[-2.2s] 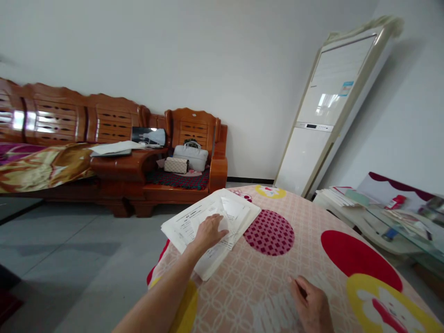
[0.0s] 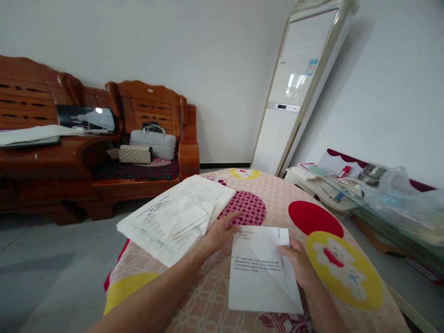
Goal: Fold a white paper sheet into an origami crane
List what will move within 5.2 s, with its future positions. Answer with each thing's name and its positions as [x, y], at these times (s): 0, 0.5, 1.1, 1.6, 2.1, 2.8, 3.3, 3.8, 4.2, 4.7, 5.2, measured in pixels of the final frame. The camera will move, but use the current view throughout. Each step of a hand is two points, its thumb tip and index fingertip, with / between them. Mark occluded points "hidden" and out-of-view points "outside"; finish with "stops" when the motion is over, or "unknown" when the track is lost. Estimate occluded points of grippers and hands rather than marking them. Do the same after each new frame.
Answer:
white square paper sheet: [262, 268] [246, 254] [258, 252] [260, 252] [259, 254] [259, 253] [260, 253] [265, 252] [265, 252] [266, 252] [262, 248]
left hand: [239, 228]/[242, 213] [228, 227]/[231, 221] [245, 233]/[244, 245] [238, 254]/[242, 245] [237, 254]/[241, 239] [236, 252]/[240, 237] [244, 253]/[256, 244] [248, 265]/[268, 262] [247, 271]/[272, 269] [250, 274]/[273, 270] [251, 273]/[275, 269]
right hand: [277, 247]/[272, 240] [256, 289]/[252, 244] [277, 259]/[270, 259] [281, 252]/[280, 242] [281, 253]/[274, 246] [280, 252]/[275, 245] [280, 252]/[275, 245] [292, 259]/[287, 250] [301, 266]/[293, 255] [294, 249]/[290, 249] [276, 266]/[273, 268]

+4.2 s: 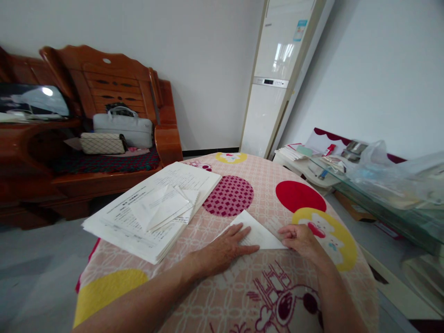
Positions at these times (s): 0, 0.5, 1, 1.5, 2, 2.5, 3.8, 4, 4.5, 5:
white square paper sheet: [253, 233] [253, 233] [249, 230] [252, 232] [251, 232] [251, 232] [253, 223] [250, 223] [245, 226] [250, 224]
left hand: [235, 253]/[258, 249] [237, 256]/[259, 250] [239, 255]/[261, 248] [237, 255]/[259, 249] [238, 255]/[259, 249] [239, 255]/[259, 249] [234, 215]/[233, 220] [230, 212]/[228, 219] [233, 214]/[235, 215] [248, 237]/[249, 225]
right hand: [286, 242]/[278, 233] [280, 228]/[275, 228] [262, 245]/[259, 248] [284, 248]/[280, 249] [268, 228]/[266, 228] [260, 227]/[259, 229] [266, 226]/[268, 230] [263, 228]/[261, 228] [255, 231]/[254, 241] [256, 224]/[258, 237]

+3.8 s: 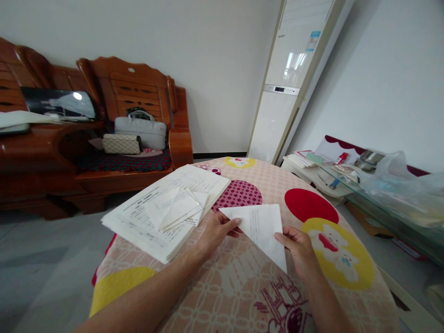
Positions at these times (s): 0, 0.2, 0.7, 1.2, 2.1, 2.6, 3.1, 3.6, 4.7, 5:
white square paper sheet: [262, 229] [260, 230] [255, 233] [259, 231] [258, 249] [260, 252] [260, 251] [256, 250] stops
left hand: [244, 220]/[243, 226] [240, 217]/[238, 224] [244, 219]/[245, 220] [257, 244]/[258, 231] [245, 238]/[247, 227] [254, 253]/[250, 229] [253, 254]/[251, 226] [242, 236]/[244, 221] [237, 230]/[242, 220] [248, 237]/[258, 235]
right hand: [276, 234]/[278, 238] [273, 236]/[270, 236] [265, 239]/[263, 249] [266, 232]/[267, 245] [265, 249]/[271, 255] [275, 247]/[272, 245] [271, 248]/[268, 244] [269, 248]/[266, 243] [268, 247]/[264, 237] [268, 247]/[264, 238]

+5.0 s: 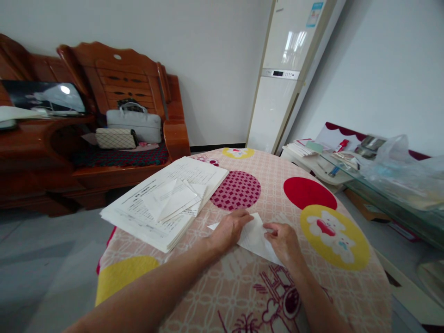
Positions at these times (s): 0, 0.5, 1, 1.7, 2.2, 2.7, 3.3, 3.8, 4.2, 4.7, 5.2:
white square paper sheet: [255, 236] [257, 238] [258, 237] [252, 227] [258, 238] [256, 237] [251, 236] [249, 233] [247, 233] [253, 237] [255, 239]
left hand: [246, 226]/[256, 223] [253, 241]/[262, 231] [255, 246]/[265, 232] [256, 244]/[263, 236] [254, 244]/[264, 232] [258, 254]/[264, 231] [238, 247]/[253, 228] [212, 229]/[229, 218] [228, 229]/[227, 219] [230, 235]/[232, 221] [232, 245]/[235, 221]
right hand: [267, 234]/[263, 226] [269, 240]/[264, 227] [282, 249]/[275, 239] [256, 252]/[257, 254] [282, 269]/[283, 271] [272, 253]/[271, 252] [263, 253]/[265, 253] [263, 253]/[264, 252] [262, 253]/[264, 253] [275, 227]/[275, 229] [275, 223]/[273, 226]

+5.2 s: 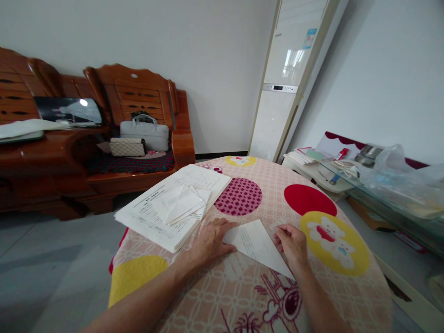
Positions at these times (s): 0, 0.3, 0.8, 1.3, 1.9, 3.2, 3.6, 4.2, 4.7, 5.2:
white square paper sheet: [257, 243] [256, 242] [261, 244] [260, 234] [259, 229] [254, 243] [251, 236] stops
left hand: [234, 248]/[238, 225] [234, 249]/[239, 226] [230, 241]/[240, 228] [231, 227]/[233, 229] [239, 246]/[251, 243] [235, 258]/[242, 261] [231, 241]/[235, 234] [228, 240]/[237, 230] stops
right hand: [276, 228]/[274, 231] [275, 227]/[274, 230] [275, 225]/[274, 232] [276, 225]/[272, 220] [272, 231]/[273, 226] [270, 260]/[259, 256] [265, 239]/[263, 221] [266, 233]/[259, 229] stops

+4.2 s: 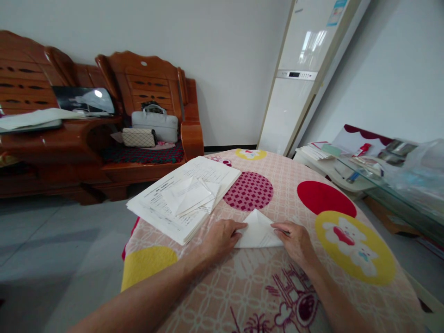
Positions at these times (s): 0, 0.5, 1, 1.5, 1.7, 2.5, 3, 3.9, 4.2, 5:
left hand: [238, 235]/[247, 225] [238, 233]/[247, 223] [237, 233]/[246, 223] [236, 232]/[246, 222] [237, 232]/[247, 222] [257, 247]/[268, 239] [259, 261]/[273, 244] [260, 263]/[275, 245] [263, 270]/[277, 245] [269, 273]/[283, 243]
right hand: [277, 231]/[269, 226] [277, 228]/[270, 225] [278, 228]/[270, 225] [278, 227]/[271, 224] [278, 227]/[270, 224] [288, 233]/[282, 224] [301, 241]/[291, 228] [309, 250]/[298, 243] [309, 250]/[299, 242] [286, 245]/[279, 240]

